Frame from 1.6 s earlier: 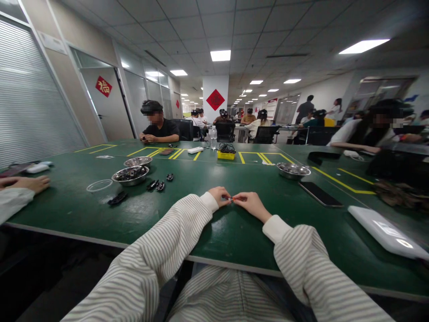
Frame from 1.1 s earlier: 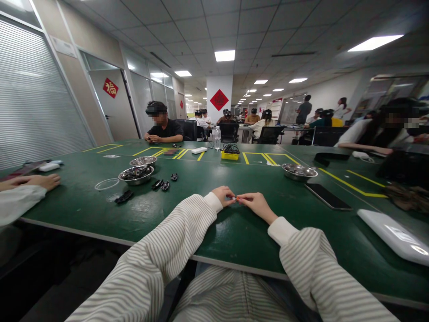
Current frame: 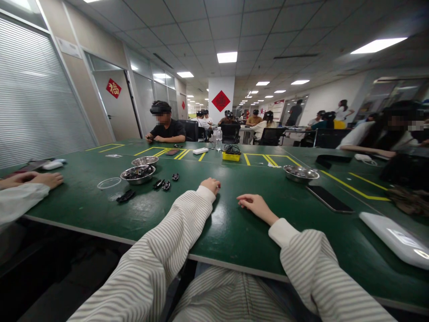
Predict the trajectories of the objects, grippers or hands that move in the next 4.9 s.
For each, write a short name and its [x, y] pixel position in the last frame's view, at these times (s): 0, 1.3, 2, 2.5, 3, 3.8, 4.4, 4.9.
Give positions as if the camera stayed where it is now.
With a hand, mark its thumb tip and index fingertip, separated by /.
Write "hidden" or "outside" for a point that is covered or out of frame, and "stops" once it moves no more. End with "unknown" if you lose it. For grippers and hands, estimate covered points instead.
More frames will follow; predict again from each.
small orange plastic piece: hidden [199, 182] hidden hidden [238, 204] [239, 199] stops
left hand: [219, 189]/[220, 188] [229, 201]/[231, 196] [204, 186]/[203, 186] [238, 205]/[238, 203] [229, 203]/[231, 200] [233, 203]/[236, 200] [234, 199]/[236, 196] [236, 201]/[237, 198]

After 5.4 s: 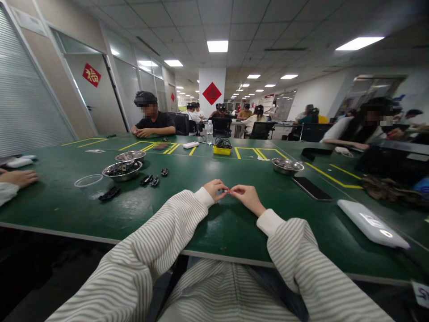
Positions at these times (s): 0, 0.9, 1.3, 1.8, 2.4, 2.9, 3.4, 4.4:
small orange plastic piece: [229, 191] hidden hidden [190, 177] [209, 188] [229, 201] [228, 199] [227, 192]
left hand: [226, 194]/[228, 190] [192, 179]/[193, 178] [191, 179]/[190, 176] [220, 195]/[221, 189] [197, 180]/[197, 180] [229, 202]/[231, 201] [217, 195]/[220, 189] [226, 196]/[225, 193]

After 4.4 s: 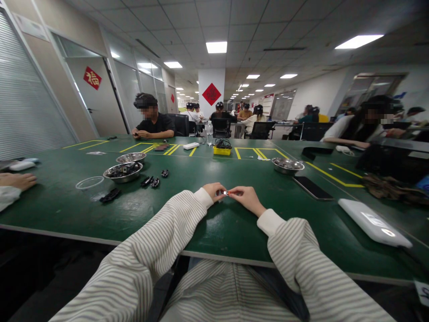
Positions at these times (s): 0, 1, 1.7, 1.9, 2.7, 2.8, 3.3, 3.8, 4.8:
small black and silver part: [224, 192] [226, 193] hidden hidden hidden [210, 184] [220, 195] [221, 194] [224, 193]
left hand: [226, 196]/[225, 194] [227, 196]/[226, 194] [224, 192]/[227, 189] [208, 181]/[210, 179] [199, 180]/[199, 173] [211, 186]/[213, 179] [196, 179]/[195, 176] [224, 192]/[228, 187] [225, 196]/[225, 192]

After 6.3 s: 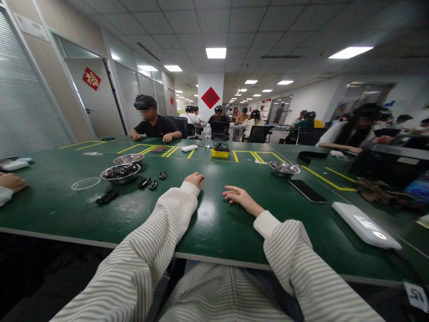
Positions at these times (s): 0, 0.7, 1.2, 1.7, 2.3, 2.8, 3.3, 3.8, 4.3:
left hand: [203, 180]/[203, 180] [200, 183]/[199, 179] [204, 183]/[202, 179] [204, 185]/[207, 182] [221, 202]/[223, 192] [222, 201]/[225, 198] [223, 198]/[225, 193] [196, 180]/[198, 178] [187, 183]/[187, 181]
right hand: [228, 196]/[225, 187] [227, 197]/[223, 194] [227, 197]/[223, 194] [228, 197]/[223, 194] [230, 198]/[226, 196] [226, 201]/[225, 200] [227, 196]/[225, 195] [228, 192]/[227, 197] [227, 196]/[225, 200]

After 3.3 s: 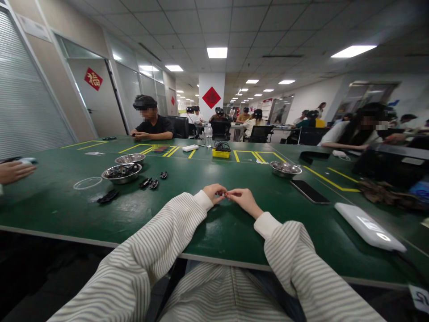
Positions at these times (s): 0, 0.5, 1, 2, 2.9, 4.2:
small black and silver part: [224, 194] hidden hidden [215, 196] [217, 195] [223, 193]
left hand: [224, 198]/[226, 193] [197, 180]/[199, 178] [188, 183]/[188, 181] [193, 181]/[195, 178] [221, 201]/[224, 189] [223, 198]/[226, 194]

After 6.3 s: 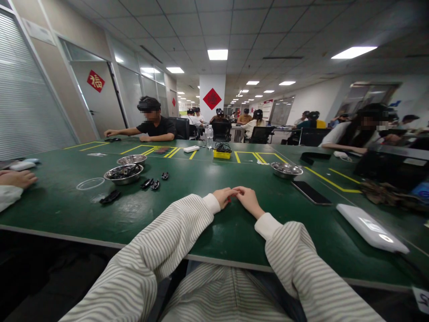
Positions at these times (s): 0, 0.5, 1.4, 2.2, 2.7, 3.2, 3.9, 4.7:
small orange plastic piece: [213, 191] [228, 198] hidden [232, 201] [231, 202] [232, 199] [230, 198] [228, 194]
left hand: [226, 201]/[238, 195] [217, 199]/[221, 193] [223, 201]/[225, 198] [224, 201]/[225, 199] [224, 202]/[225, 199] [224, 202]/[226, 198] [226, 200]/[227, 197] [227, 197]/[228, 194]
right hand: [236, 194]/[232, 193] [229, 201]/[227, 198] [229, 200]/[231, 199] [233, 202]/[232, 199] [230, 205]/[228, 202] [235, 199]/[229, 198] [230, 200]/[228, 198] [230, 197]/[230, 194]

